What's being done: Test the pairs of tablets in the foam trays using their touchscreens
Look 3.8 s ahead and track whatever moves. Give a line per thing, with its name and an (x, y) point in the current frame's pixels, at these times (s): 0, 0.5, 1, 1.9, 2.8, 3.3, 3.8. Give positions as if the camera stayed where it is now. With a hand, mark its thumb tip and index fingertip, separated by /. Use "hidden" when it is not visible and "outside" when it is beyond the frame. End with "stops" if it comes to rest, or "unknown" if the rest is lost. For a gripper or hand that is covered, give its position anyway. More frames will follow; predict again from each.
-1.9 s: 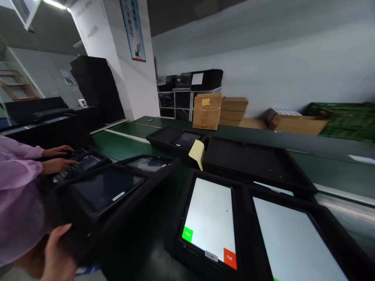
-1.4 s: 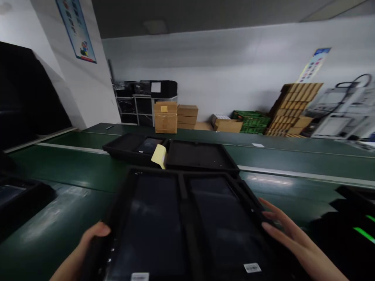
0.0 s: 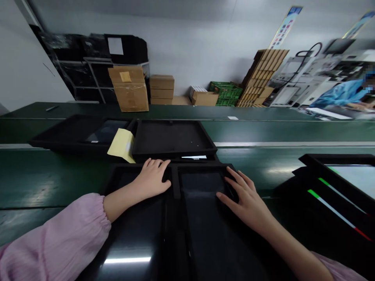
left hand: (167, 179)/(168, 161) (168, 180)/(168, 162) (166, 176)/(166, 160) (120, 219)/(114, 176) (110, 219)/(103, 184) (104, 255)/(107, 198) (116, 259)/(109, 201)
right hand: (218, 192)/(222, 182) (223, 190)/(224, 182) (227, 190)/(225, 183) (225, 198)/(218, 193) (242, 236)/(226, 224) outside (256, 275)/(236, 248)

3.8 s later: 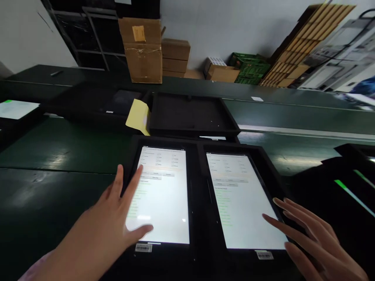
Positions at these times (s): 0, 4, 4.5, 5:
left hand: (144, 217)/(132, 169) (135, 177)/(136, 154) (145, 167)/(129, 148) unknown
right hand: (285, 241)/(265, 219) (246, 205)/(228, 195) (274, 185)/(258, 180) (264, 188)/(248, 179)

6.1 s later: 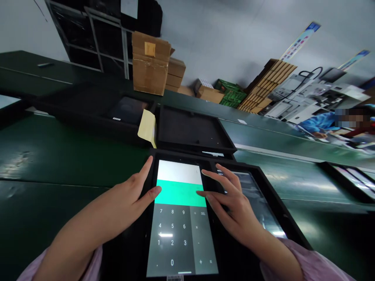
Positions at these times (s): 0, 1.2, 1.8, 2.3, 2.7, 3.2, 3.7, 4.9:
left hand: (159, 181)/(144, 157) (167, 194)/(145, 160) (167, 185)/(148, 153) (161, 164)/(146, 143) (163, 168)/(147, 144) (161, 159)/(147, 143) (159, 164)/(146, 145) (160, 164)/(148, 144)
right hand: (208, 197)/(196, 197) (210, 198)/(198, 200) (217, 194)/(202, 189) (245, 188)/(233, 184) (258, 190)/(242, 184) (254, 191)/(239, 189) (248, 201)/(233, 201) (251, 190)/(238, 180)

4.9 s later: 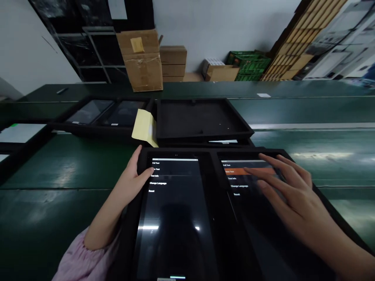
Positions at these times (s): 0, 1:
right hand: (258, 184)/(244, 171) (261, 189)/(247, 190)

